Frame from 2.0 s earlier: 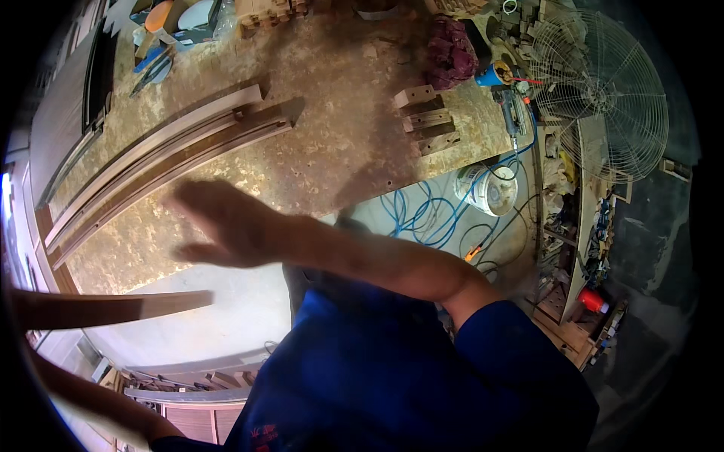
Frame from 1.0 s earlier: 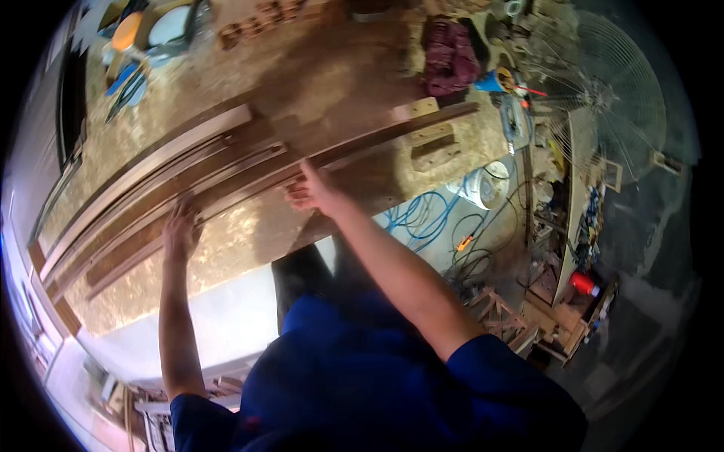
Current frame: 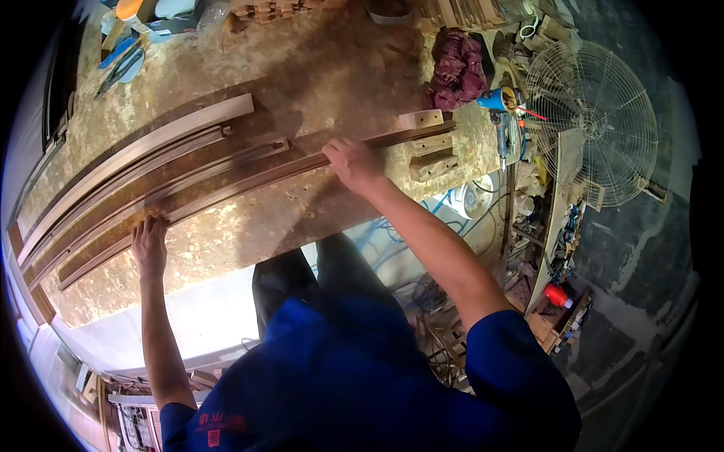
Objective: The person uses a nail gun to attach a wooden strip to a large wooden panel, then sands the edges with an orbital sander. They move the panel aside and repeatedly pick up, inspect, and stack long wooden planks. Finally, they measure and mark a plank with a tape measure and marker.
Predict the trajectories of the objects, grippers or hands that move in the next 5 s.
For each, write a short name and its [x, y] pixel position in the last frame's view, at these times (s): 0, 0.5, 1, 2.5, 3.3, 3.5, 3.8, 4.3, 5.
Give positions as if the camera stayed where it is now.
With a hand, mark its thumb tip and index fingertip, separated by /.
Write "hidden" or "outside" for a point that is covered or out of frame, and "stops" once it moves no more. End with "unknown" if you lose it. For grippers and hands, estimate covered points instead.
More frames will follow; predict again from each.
long grooved wooden strip: [260, 180] [216, 199] stops
long grooved wooden strip: [153, 201] [118, 218] [103, 276] [167, 221] stops
left hand: [162, 226]/[160, 216] [172, 212]/[166, 204] [137, 244]/[142, 241] unknown
right hand: [332, 163]/[330, 154] [276, 152]/[267, 134] [327, 204]/[313, 194] [401, 177]/[398, 175] [480, 18]/[488, 13] [484, 13]/[490, 11] [466, 9]/[477, 5] [433, 26]/[434, 19] [436, 16]/[427, 20]

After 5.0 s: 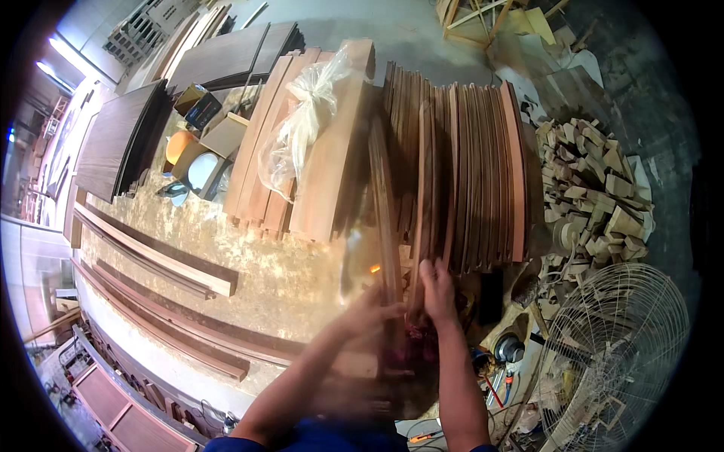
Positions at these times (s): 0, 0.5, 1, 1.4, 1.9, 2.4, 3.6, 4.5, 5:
bunch of short wooden rails: [407, 226] [408, 261] [235, 355] [198, 347] [240, 361] [243, 354] stops
white paper label with yellow tape: [351, 251] [351, 251] [351, 251] [351, 251] [351, 251] [351, 251] [299, 424] [321, 439] [243, 428]
left hand: [403, 308]/[405, 285] [434, 376]/[408, 348] [271, 370]/[279, 361] [227, 360]/[241, 357] [243, 372]/[252, 378] [254, 385]/[258, 388] [247, 446]/[248, 444] [276, 437]/[283, 443] [197, 432]/[204, 421]
right hand: [424, 263]/[427, 257] [404, 322]/[422, 298] [304, 412]/[296, 382] [258, 383]/[245, 357] [270, 385]/[261, 363] [317, 328]/[323, 323] [252, 436]/[255, 439] [229, 307]/[231, 300] [195, 400]/[193, 385]

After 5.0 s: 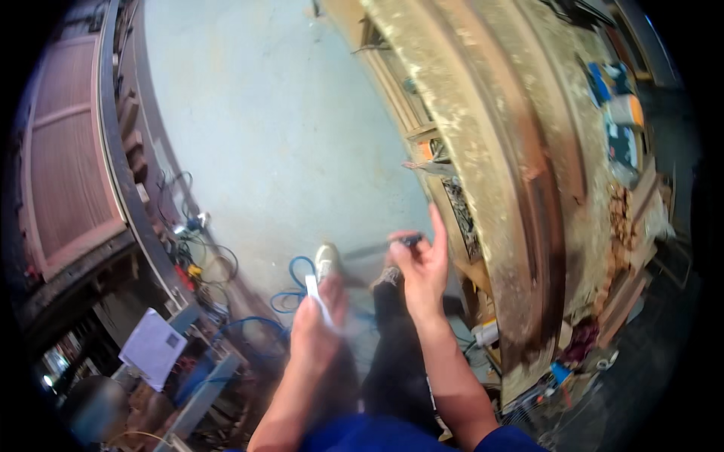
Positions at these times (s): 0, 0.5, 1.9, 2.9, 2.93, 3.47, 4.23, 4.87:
white paper label with yellow tape: [320, 303] [430, 285] [526, 239] [532, 243] stops
black marker pen: [409, 241] [515, 333] [581, 254] stops
left hand: [311, 302]/[329, 280] [514, 266]/[519, 290] [565, 233]/[567, 228] [568, 237]/[573, 232] stops
right hand: [398, 245]/[414, 217] [516, 340]/[516, 329] [575, 241]/[580, 239] stops

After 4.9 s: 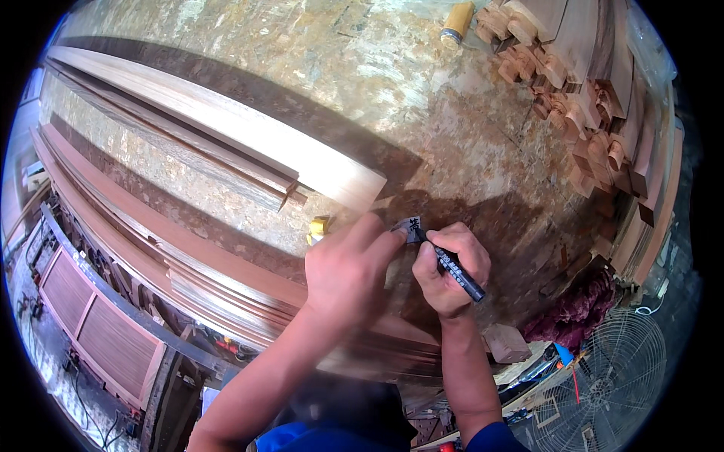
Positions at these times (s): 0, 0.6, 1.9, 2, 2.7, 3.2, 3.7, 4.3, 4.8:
white paper label with yellow tape: [408, 229] [407, 229] [113, 391] [112, 394] [125, 393] [132, 389] [154, 382] [207, 349] [153, 329]
black marker pen: [455, 270] [457, 273] [127, 411] [124, 405] [125, 400] [134, 402] [157, 386] hidden hidden
left hand: [388, 252]/[400, 238] [386, 252]/[399, 238] [108, 392]/[115, 386] [106, 392]/[109, 384] [114, 381]/[119, 382] [122, 381]/[126, 379] [142, 368]/[145, 368] [200, 345]/[202, 347] [154, 333]/[153, 329]
right hand: [424, 243]/[433, 237] [427, 244]/[436, 238] [127, 413]/[125, 404] [124, 405]/[122, 399] [125, 397]/[121, 392] [135, 399]/[128, 395] [154, 383]/[153, 378] [269, 186]/[269, 174] [228, 262]/[224, 258]

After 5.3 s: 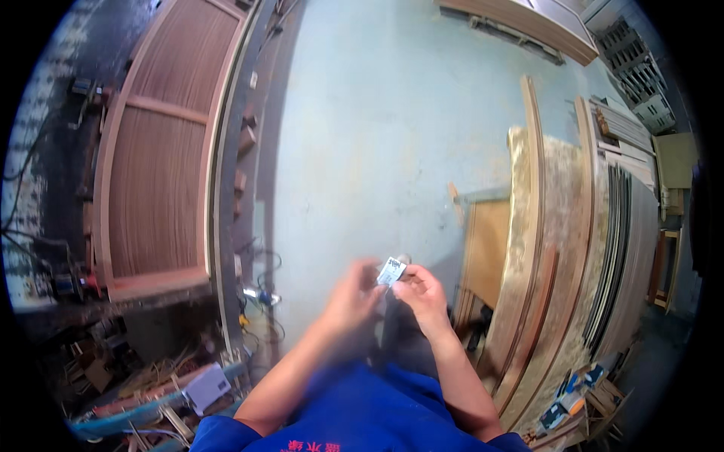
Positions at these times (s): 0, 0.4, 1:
white paper label with yellow tape: [391, 272] [398, 72] outside
left hand: [380, 287]/[374, 261] [407, 73]/[405, 84] outside
right hand: [399, 284]/[396, 274] [401, 67]/[405, 71] outside

